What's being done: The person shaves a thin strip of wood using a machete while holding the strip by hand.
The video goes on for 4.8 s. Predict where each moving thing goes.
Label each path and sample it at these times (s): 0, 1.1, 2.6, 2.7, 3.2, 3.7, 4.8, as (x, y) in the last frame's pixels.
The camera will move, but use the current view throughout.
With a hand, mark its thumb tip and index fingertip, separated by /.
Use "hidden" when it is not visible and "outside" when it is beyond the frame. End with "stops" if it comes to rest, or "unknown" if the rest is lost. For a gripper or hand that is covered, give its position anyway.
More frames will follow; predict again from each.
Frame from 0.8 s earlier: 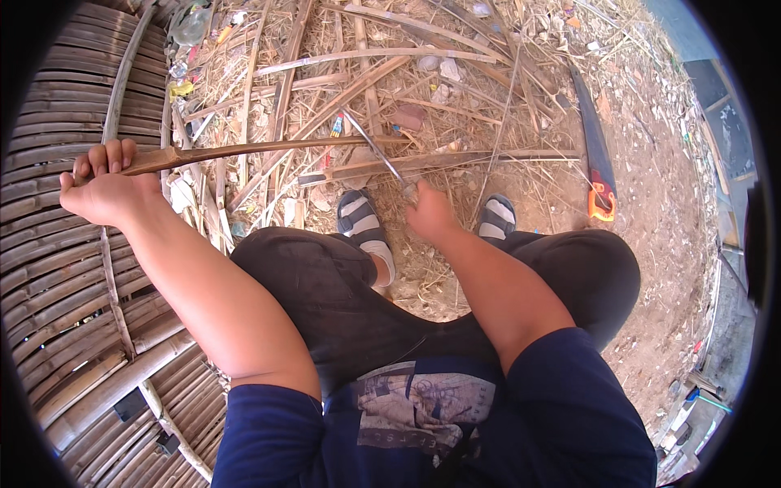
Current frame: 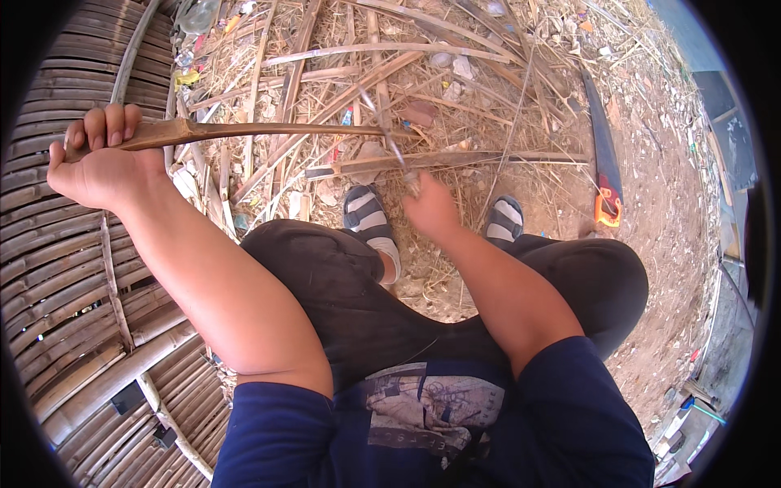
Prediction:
flat brown bamboo strip with a node: (244, 128) (236, 151) (256, 137) stops
steel machete: (390, 142) (338, 120) (370, 147) (394, 141) (402, 139) (382, 152) (336, 138)
left hand: (64, 139)/(83, 139) (42, 221)/(64, 188) (46, 202)/(64, 178) (48, 202)/(66, 176) (45, 209)/(65, 182) (46, 205)/(63, 180) (32, 207)/(62, 177)
right hand: (408, 197)/(416, 182) (396, 193)/(396, 173) (400, 200)/(408, 179) (420, 198)/(428, 181) (423, 200)/(430, 181) (407, 196)/(413, 179) (400, 197)/(404, 173)

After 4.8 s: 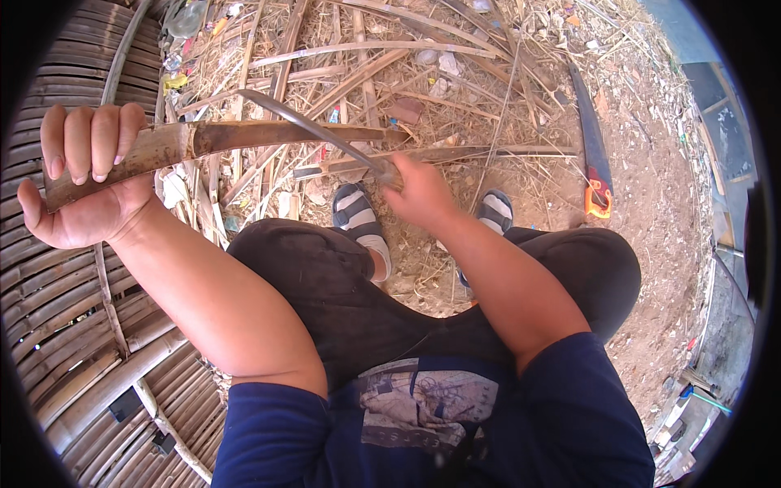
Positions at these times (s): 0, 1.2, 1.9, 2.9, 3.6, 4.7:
flat brown bamboo strip with a node: (244, 133) (227, 145) (227, 135) (223, 137) (229, 135) (235, 133)
steel machete: (327, 135) (390, 131) (405, 132) (405, 138) (425, 148) (425, 142)
left hand: (26, 203)/(56, 174) (18, 296)/(28, 279) (27, 241)/(39, 223) (30, 232)/(40, 216) (33, 220)/(44, 207) (27, 242)/(39, 225)
right hand: (391, 193)/(395, 169) (411, 186)/(421, 173) (426, 184)/(435, 172) (425, 190)/(433, 173) (440, 197)/(450, 187) (441, 188)/(451, 178)

